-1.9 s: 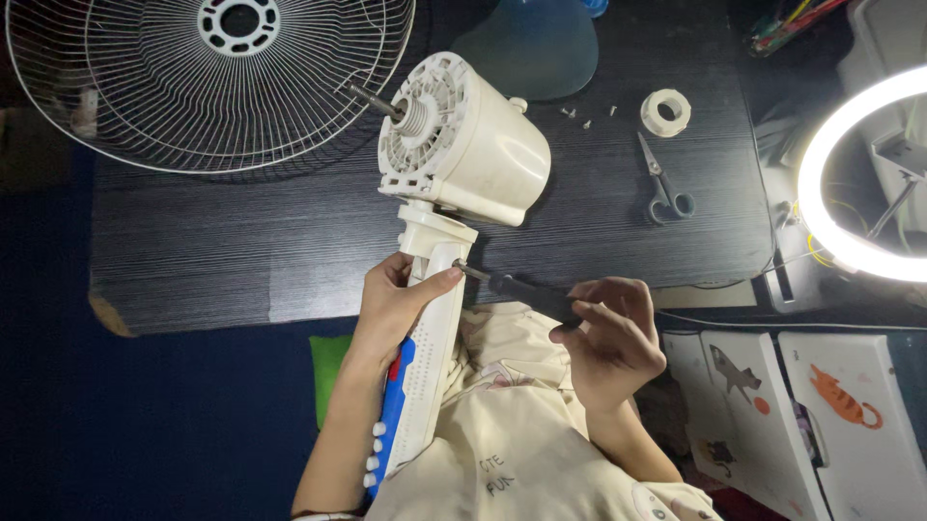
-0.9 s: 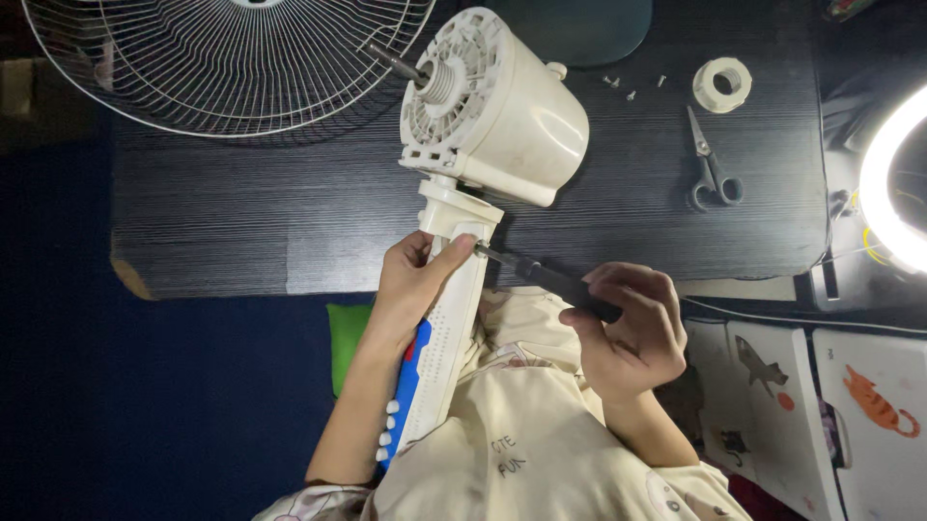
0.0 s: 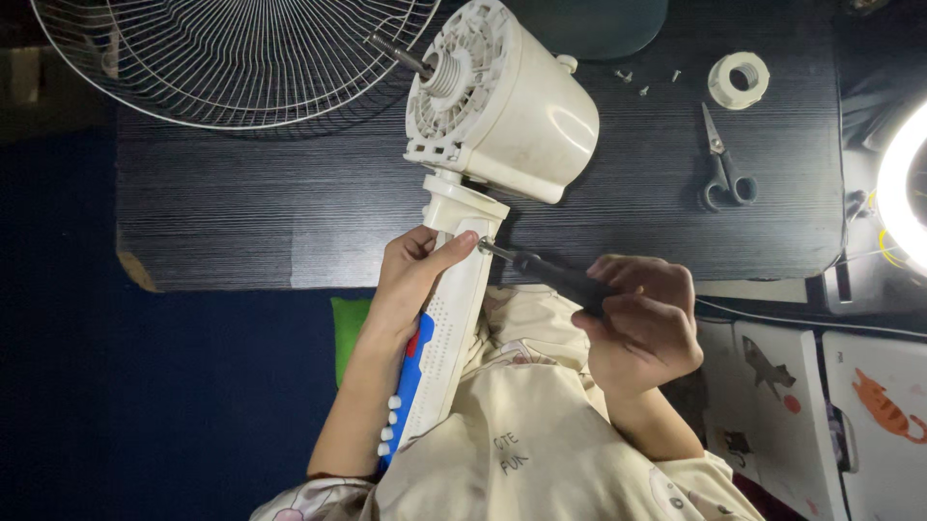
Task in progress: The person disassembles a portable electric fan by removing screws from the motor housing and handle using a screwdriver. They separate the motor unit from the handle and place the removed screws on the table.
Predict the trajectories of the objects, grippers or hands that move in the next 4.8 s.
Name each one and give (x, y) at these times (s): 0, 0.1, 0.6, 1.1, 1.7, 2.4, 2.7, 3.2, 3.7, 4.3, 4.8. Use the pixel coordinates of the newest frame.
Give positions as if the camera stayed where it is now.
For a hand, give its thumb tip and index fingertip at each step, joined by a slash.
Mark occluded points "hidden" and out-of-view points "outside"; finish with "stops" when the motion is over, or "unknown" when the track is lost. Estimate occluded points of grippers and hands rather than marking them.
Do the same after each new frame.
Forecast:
black-handled screwdriver: (553, 275) (553, 271) (558, 265) (559, 261) (563, 271) (579, 278) (571, 299) (567, 285) (569, 282) (564, 311) (573, 288)
right hand: (567, 310)/(608, 295) (586, 296)/(624, 278) (609, 274)/(625, 275) (603, 276)/(625, 265) (591, 276)/(630, 274) (637, 306)/(629, 267) (591, 298)/(571, 331) (580, 320)/(570, 266) (586, 324)/(579, 252) (558, 337)/(543, 271) (605, 299)/(591, 300)

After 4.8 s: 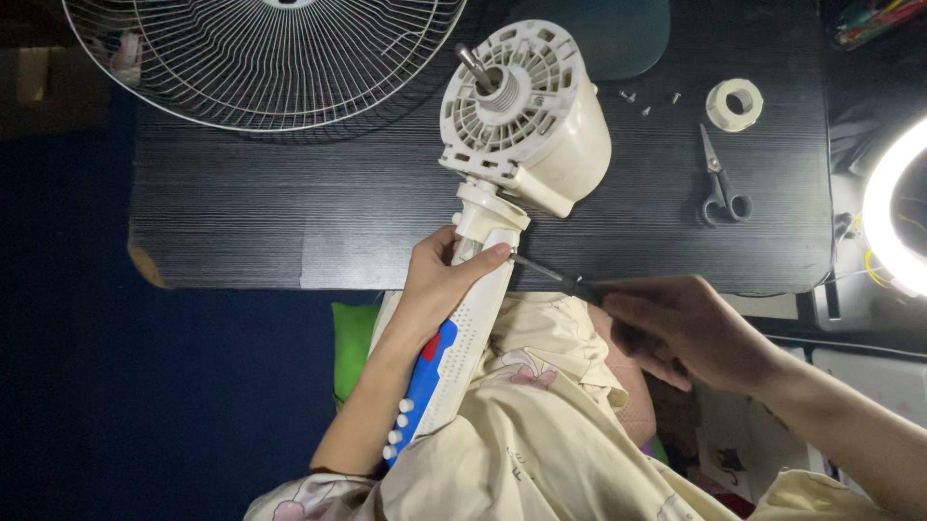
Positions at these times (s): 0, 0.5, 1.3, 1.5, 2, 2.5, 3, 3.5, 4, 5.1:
white fan motor housing: (527, 117) (524, 117) (523, 116) (522, 113) (521, 115) (523, 123) (533, 123) (529, 123) (531, 123) (547, 122)
silver bolt: (513, 255) (510, 254) (507, 251) (507, 251) (510, 252) (514, 252) (523, 251) (516, 251) (521, 252) (532, 259)
left hand: (502, 250)/(492, 237) (500, 249)/(489, 234) (465, 226)/(478, 242) (410, 210)/(461, 235) (450, 219)/(478, 238) (485, 231)/(493, 241) (507, 275)/(495, 243) (502, 273)/(497, 246) (507, 274)/(499, 252) (518, 277)/(512, 247)
right hand: (618, 299)/(602, 301) (608, 323)/(601, 289) (607, 327)/(598, 307) (606, 332)/(601, 312) (622, 306)/(608, 266) (620, 337)/(590, 295) (619, 300)/(602, 310) (612, 337)/(586, 291) (623, 334)/(585, 288) (602, 304)/(595, 283)

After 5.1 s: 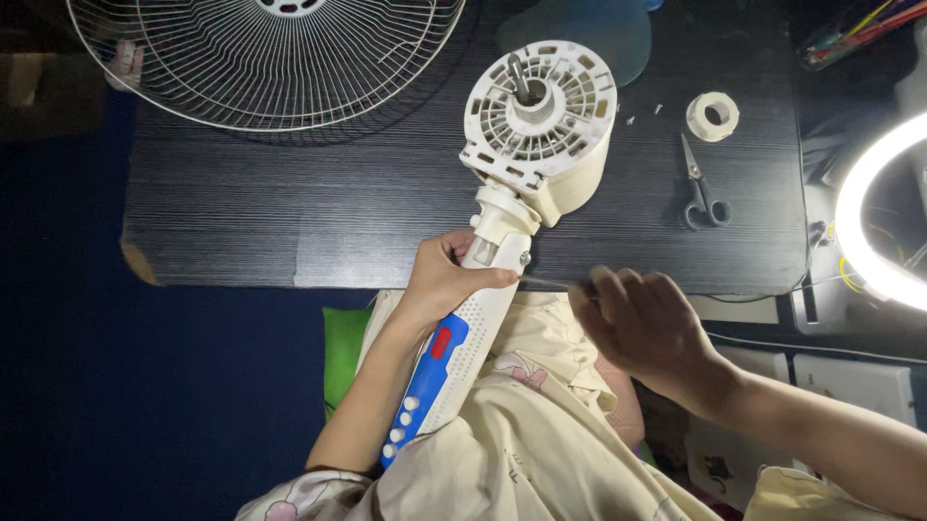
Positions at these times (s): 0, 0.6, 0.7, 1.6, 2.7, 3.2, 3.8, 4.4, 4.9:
black-handled screwdriver: (582, 289) (565, 260) (557, 259) (558, 267) (553, 273) (578, 289) (587, 303) (593, 302) (569, 337)
white fan handle with blue button panel: (453, 344) (453, 345) (454, 345) (456, 345) (453, 346) (453, 346) (452, 347) (457, 359) (457, 372)
left hand: (511, 277)/(505, 247) (513, 280)/(509, 248) (512, 281)/(509, 249) (514, 283)/(509, 249) (512, 283)/(506, 252) (510, 284)/(506, 253) (510, 282)/(506, 252) (511, 283)/(470, 239) (534, 310)/(560, 277)
right hand: (592, 305)/(586, 284) (529, 264)/(535, 274) (527, 263)/(539, 272) (530, 263)/(543, 261) (531, 272)/(537, 260) (577, 312)/(573, 274) (595, 324)/(586, 291) (606, 328)/(608, 303) (575, 376)/(576, 354)

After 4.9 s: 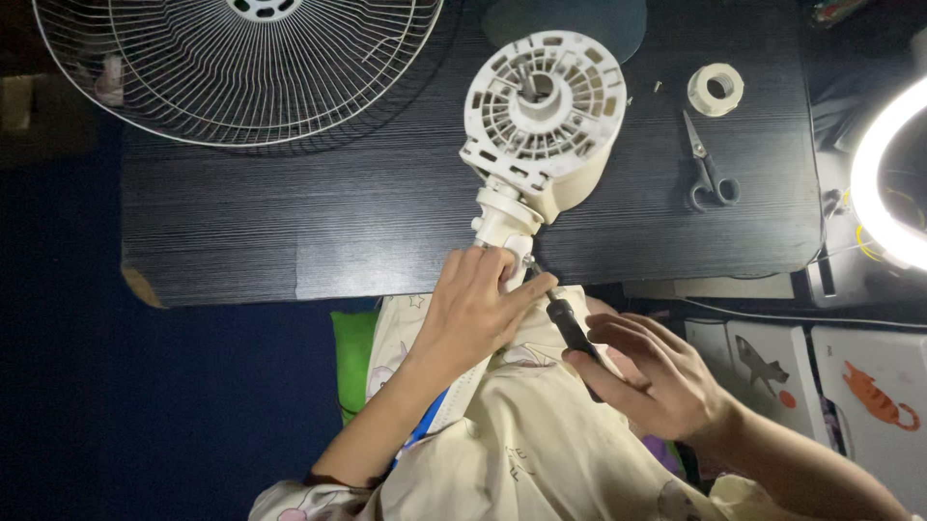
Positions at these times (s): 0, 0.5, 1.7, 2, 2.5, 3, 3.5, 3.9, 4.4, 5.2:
black-handled screwdriver: (569, 326) (597, 300) (600, 302) (587, 288) (581, 304) (587, 285) (586, 279) (545, 252) (544, 250) (521, 236)
white fan motor housing: (545, 119) (536, 117) (546, 119) (537, 120) (532, 118) (533, 118) (531, 120) (524, 123) (502, 124) (501, 148)
white fan handle with blue button panel: (461, 368) (457, 359) (462, 342) (456, 344) (453, 344) (454, 343) (447, 352) (435, 359) (432, 353) (398, 353)
left hand: (534, 301)/(557, 266) (520, 288)/(530, 252) (518, 282)/(495, 243) (510, 281)/(501, 245) (509, 279)/(499, 241) (512, 279)/(501, 243) (507, 279)/(482, 243) (498, 272)/(481, 240) (484, 267)/(451, 233) (459, 286)/(414, 235)
right hand: (578, 365)/(577, 343) (623, 331)/(627, 310) (613, 318)/(608, 286) (609, 326)/(606, 302) (600, 312)/(581, 270) (590, 306)/(585, 286) (594, 287)/(599, 275) (516, 256)/(505, 247) (511, 256)/(509, 247) (513, 247)/(518, 218)

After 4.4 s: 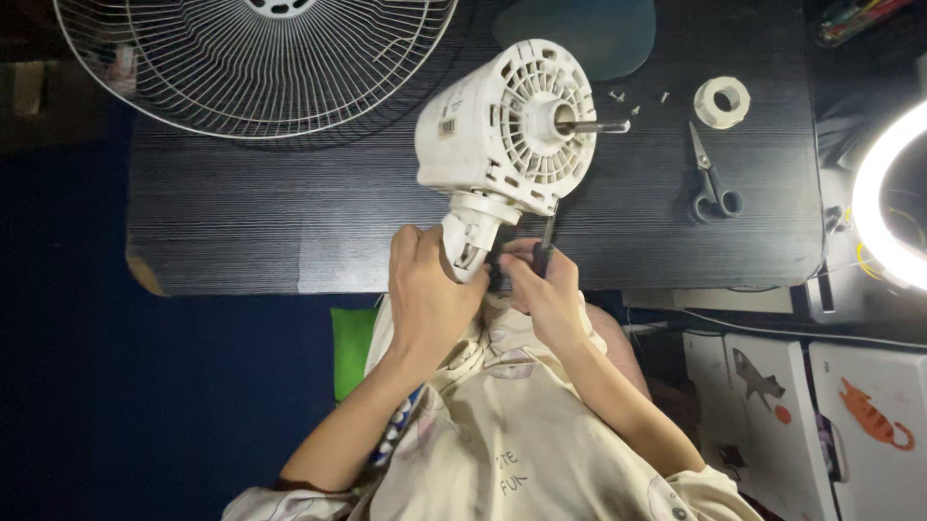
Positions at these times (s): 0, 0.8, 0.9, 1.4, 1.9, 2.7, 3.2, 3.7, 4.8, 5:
black-handled screwdriver: (543, 253) (502, 245) (493, 254) (483, 189) (454, 208) (482, 206) (485, 273) (486, 273) (562, 272) (625, 232)
white fan motor housing: (504, 127) (498, 153) (502, 155) (492, 152) (480, 137) (484, 139) (490, 140) (496, 143) (461, 128) (467, 129)
white fan handle with blue button panel: (429, 353) (397, 351) (386, 351) (387, 362) (389, 358) (382, 362) (391, 352) (390, 356) (399, 357) (406, 351)
silver bolt: hidden hidden hidden hidden hidden hidden hidden hidden (547, 242) (605, 201)
left hand: (482, 269)/(451, 235) (458, 287)/(414, 235) (458, 306)/(418, 256) (459, 300)/(440, 271) (453, 287)/(433, 279) (463, 292)/(423, 284) (455, 280)/(437, 267) (454, 282)/(440, 272) (463, 275)/(456, 265) (465, 284)/(455, 270)
right hand: (510, 258)/(509, 250) (512, 250)/(517, 221) (509, 260)/(507, 229) (514, 223)/(516, 199) (488, 237)/(496, 198) (521, 227)/(533, 185) (482, 289)/(483, 286) (483, 284)/(481, 277) (550, 253)/(551, 244) (610, 211)/(612, 206)

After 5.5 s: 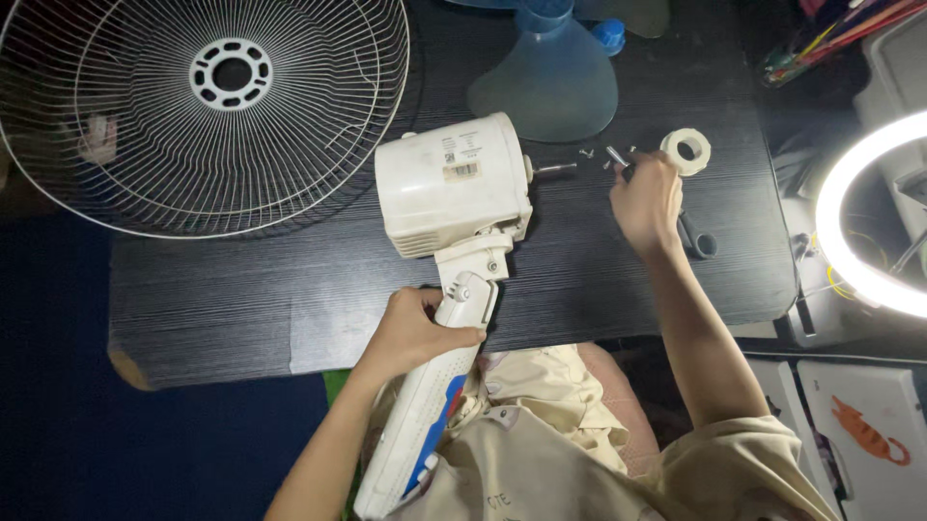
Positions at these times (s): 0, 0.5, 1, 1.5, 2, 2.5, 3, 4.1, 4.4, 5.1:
black-handled screwdriver: (629, 174) (633, 280) (640, 273) (646, 267) (629, 273) (605, 282) stops
white fan motor housing: (453, 184) (453, 192) (453, 195) (453, 195) (453, 195) (457, 198) (447, 188) (435, 132) (435, 137) (429, 123)
white fan handle with blue button panel: (423, 398) (432, 402) (427, 381) (430, 392) (438, 394) (443, 397) (439, 394) (420, 396) (432, 356) (437, 338)
silver bolt: (616, 156) (603, 171) stops
left hand: (479, 335)/(465, 318) (453, 323)/(414, 273) (516, 360)/(528, 331) (495, 347)/(472, 297) (493, 358)/(450, 281) (497, 353)/(455, 277) (483, 357)/(452, 282) (459, 350)/(403, 273) (469, 307)/(420, 242) (481, 284)/(395, 209)
right hand: (619, 169)/(627, 158) (604, 256)/(604, 256) (505, 395)/(508, 371) (633, 244)/(625, 245) (648, 169)/(650, 165) (486, 242)/(483, 177) (471, 217)/(471, 159) (450, 137)/(465, 81) (467, 150)/(490, 105) (464, 198)/(463, 151)

